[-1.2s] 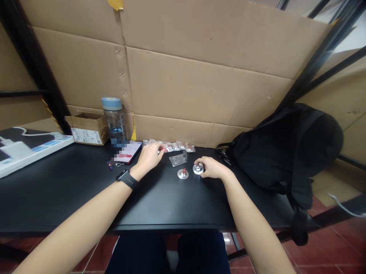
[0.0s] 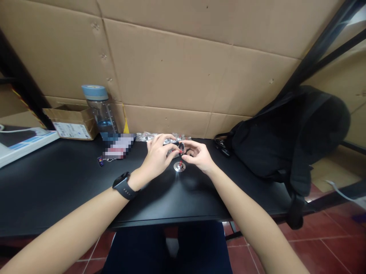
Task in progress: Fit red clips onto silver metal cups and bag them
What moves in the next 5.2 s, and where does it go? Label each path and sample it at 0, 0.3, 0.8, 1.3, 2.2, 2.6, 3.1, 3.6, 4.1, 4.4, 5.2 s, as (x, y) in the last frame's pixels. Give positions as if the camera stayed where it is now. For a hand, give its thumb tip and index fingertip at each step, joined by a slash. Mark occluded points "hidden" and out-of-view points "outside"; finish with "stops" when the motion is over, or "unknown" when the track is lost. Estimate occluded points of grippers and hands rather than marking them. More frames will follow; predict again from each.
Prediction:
silver metal cup: (181, 148) (180, 149) (178, 151) (178, 149) (175, 149) (174, 154) (177, 149) stops
small red clip: (180, 152) hidden hidden hidden hidden hidden hidden hidden hidden hidden (173, 149)
left hand: (178, 150)/(178, 152) (177, 150)/(176, 152) (175, 151)/(176, 152) (175, 152)/(176, 153) (173, 151)/(174, 154) (174, 155)/(174, 158) (175, 150)/(175, 152) (175, 149)/(175, 151) (178, 150)/(176, 153) (176, 149)/(176, 154) (173, 150)/(172, 143)
right hand: (181, 158)/(180, 143) (179, 160)/(178, 146) (177, 160)/(175, 148) (180, 156)/(179, 147) (177, 155)/(177, 151) (176, 159)/(175, 153) (178, 155)/(178, 146) stops

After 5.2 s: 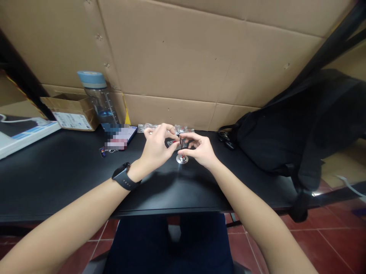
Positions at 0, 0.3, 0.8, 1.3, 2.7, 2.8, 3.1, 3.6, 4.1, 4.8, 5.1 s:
small red clip: (176, 141) (182, 142) (183, 144) (180, 143) (179, 144) (179, 144) (180, 143) (177, 142) (180, 140) stops
right hand: (179, 154)/(180, 136) (181, 151)/(181, 136) (183, 154)/(181, 136) (180, 154)/(180, 136) (180, 156)/(180, 137) (181, 156)/(180, 137) (181, 155)/(181, 136) (184, 151)/(184, 133) (181, 152)/(182, 134) (178, 149)/(179, 138) (185, 139)/(181, 141)

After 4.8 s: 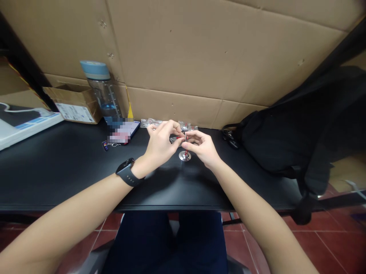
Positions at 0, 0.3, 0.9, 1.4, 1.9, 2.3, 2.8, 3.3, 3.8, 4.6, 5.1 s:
silver metal cup: (185, 137) (188, 137) (183, 140) (183, 147) (178, 145) (174, 139) (175, 134) (181, 137) hidden hidden hidden
silver metal cup with red clip: (185, 156) (185, 156) (185, 156) (185, 156) (186, 156) (188, 153) (190, 138) (188, 137) (187, 134) (202, 144) (199, 149)
small red clip: (184, 137) (184, 136) (183, 142) (184, 146) (179, 141) (177, 137) (178, 131) (183, 135) (183, 136) hidden hidden
left hand: (180, 137)/(179, 132) (182, 136)/(178, 131) (179, 138)/(180, 131) (184, 149)/(185, 147) (180, 142)/(180, 144) (177, 137)/(178, 139) (179, 132)/(178, 134) (184, 135)/(183, 136) (179, 131)/(179, 132) (185, 164)/(192, 157) (184, 163)/(192, 156)
right hand: (182, 146)/(183, 134) (190, 135)/(185, 137) (185, 142)/(184, 143) (187, 143)/(185, 144) (186, 155)/(184, 154) (191, 152)/(187, 153) (191, 140)/(190, 144) (190, 137)/(189, 136) (187, 145)/(188, 130) (200, 151)/(196, 142) (196, 156)/(195, 149)

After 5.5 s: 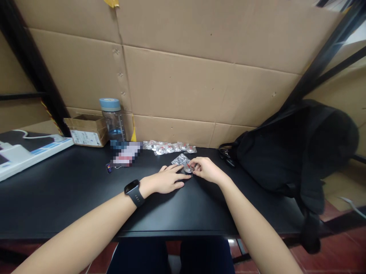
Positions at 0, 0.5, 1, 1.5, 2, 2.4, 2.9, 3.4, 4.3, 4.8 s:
silver metal cup with red clip: (189, 168) (186, 164) (185, 164) (181, 163) (180, 164) (181, 161) (180, 165) (179, 161) (176, 156) (178, 154)
small clear plastic bag: (182, 163) (179, 163) (180, 163) (182, 166) (181, 166) (181, 160) (180, 165) (179, 160) (177, 156) (178, 154)
left hand: (183, 183)/(191, 177) (183, 185)/(187, 177) (183, 184)/(187, 173) (179, 169)/(177, 169) (175, 165)/(176, 165) (175, 162)/(171, 163) (176, 164)/(179, 163) (173, 162)/(175, 154) unknown
right hand: (194, 172)/(188, 168) (187, 169)/(188, 163) (186, 165)/(188, 159) (184, 165)/(184, 160) (186, 167)/(186, 167) (188, 163)/(189, 166) (182, 169)/(179, 162) (183, 164)/(183, 156) (176, 169)/(176, 160) (176, 166)/(178, 159)

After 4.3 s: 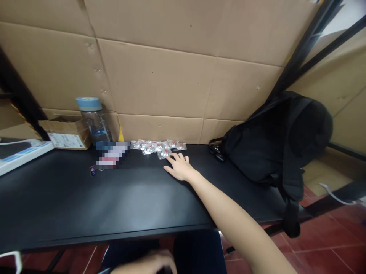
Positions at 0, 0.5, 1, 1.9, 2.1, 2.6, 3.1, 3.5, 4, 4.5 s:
silver metal cup with red clip: (165, 154) (167, 152) (167, 152) (167, 152) (167, 152) (167, 152) (165, 153) (174, 157) stops
small clear plastic bag: (165, 154) (167, 153) (167, 153) (167, 153) (167, 153) (167, 153) (165, 153) (170, 161) (174, 163) (174, 163)
right hand: (164, 167)/(165, 159) (164, 165)/(167, 157) (183, 159)/(186, 148) unknown

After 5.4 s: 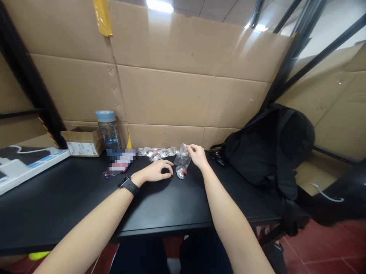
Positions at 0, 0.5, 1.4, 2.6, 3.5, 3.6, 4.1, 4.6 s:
small clear plastic bag: (182, 158) (176, 163) (173, 156) (195, 156) stops
left hand: (171, 175)/(173, 174) (174, 161)/(177, 159) (170, 158)/(171, 151) (170, 163)/(172, 160) (170, 165)/(173, 163) (170, 165)/(173, 163) (171, 167)/(174, 167) (172, 162)/(173, 160)
right hand: (187, 146)/(186, 152) (179, 149)/(178, 152) (182, 151)/(182, 147) (198, 158)/(197, 156) (185, 163)/(187, 163) (183, 172)/(186, 169) (180, 169)/(181, 169) (172, 160)/(175, 160)

